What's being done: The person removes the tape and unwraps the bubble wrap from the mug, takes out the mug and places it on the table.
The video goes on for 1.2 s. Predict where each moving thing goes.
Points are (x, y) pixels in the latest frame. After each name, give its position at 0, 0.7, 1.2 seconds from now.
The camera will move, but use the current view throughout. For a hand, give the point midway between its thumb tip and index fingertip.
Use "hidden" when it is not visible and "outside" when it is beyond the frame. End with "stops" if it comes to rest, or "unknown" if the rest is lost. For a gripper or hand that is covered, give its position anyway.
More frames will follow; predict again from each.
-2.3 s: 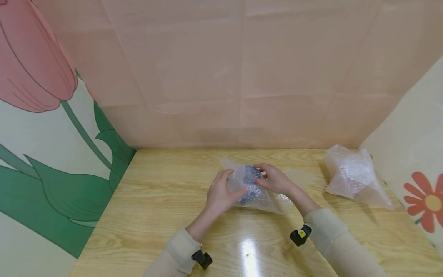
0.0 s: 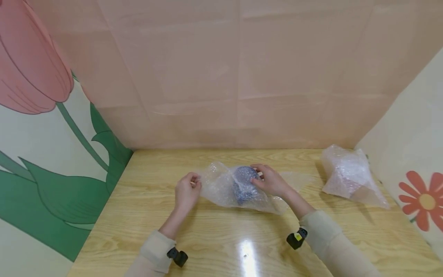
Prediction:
left hand: (207, 180) (197, 184) (191, 187)

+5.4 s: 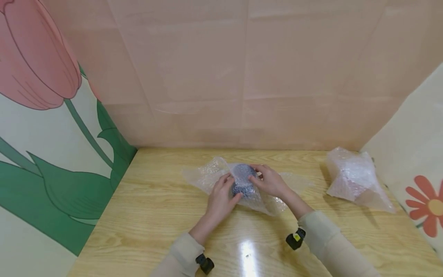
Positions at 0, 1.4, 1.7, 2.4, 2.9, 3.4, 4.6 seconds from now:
clear bubble wrap sheet: (247, 187) (248, 186) (249, 186) (249, 184) (249, 179) (251, 176) (251, 175)
right hand: (258, 171) (261, 177) (262, 175) (267, 167) (271, 158) (276, 153) (283, 153)

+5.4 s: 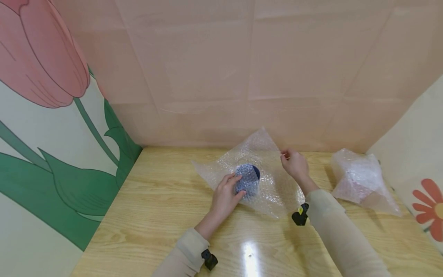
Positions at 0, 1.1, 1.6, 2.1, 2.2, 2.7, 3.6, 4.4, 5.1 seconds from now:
right hand: (291, 155) (287, 154) (281, 159) (274, 166) (273, 168) (268, 173) (263, 174) stops

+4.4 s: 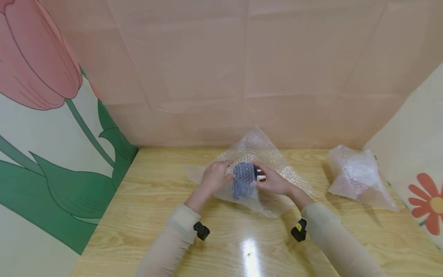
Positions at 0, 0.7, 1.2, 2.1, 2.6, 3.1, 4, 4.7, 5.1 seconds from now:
clear bubble wrap sheet: (252, 175) (252, 176) (252, 177) (251, 182) (249, 184) (247, 188) (246, 191) stops
left hand: (242, 168) (238, 175) (234, 180) (223, 202) (220, 217) (215, 227) (214, 229) (232, 202) (238, 190)

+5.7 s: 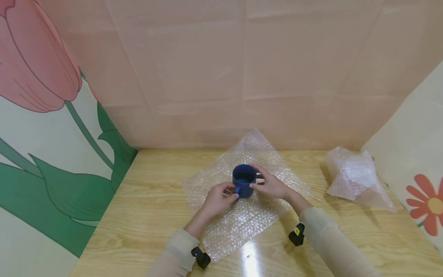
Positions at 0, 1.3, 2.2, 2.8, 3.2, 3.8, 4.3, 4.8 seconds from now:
blue mug: (244, 181) (241, 180) (221, 180) (204, 182) (195, 186) (179, 190) (172, 194) (166, 196)
left hand: (245, 192) (242, 194) (219, 195) (204, 198) (193, 202) (177, 207) (168, 210) (161, 211)
right hand: (258, 175) (254, 175) (233, 175) (217, 178) (208, 181) (193, 185) (186, 188) (181, 190)

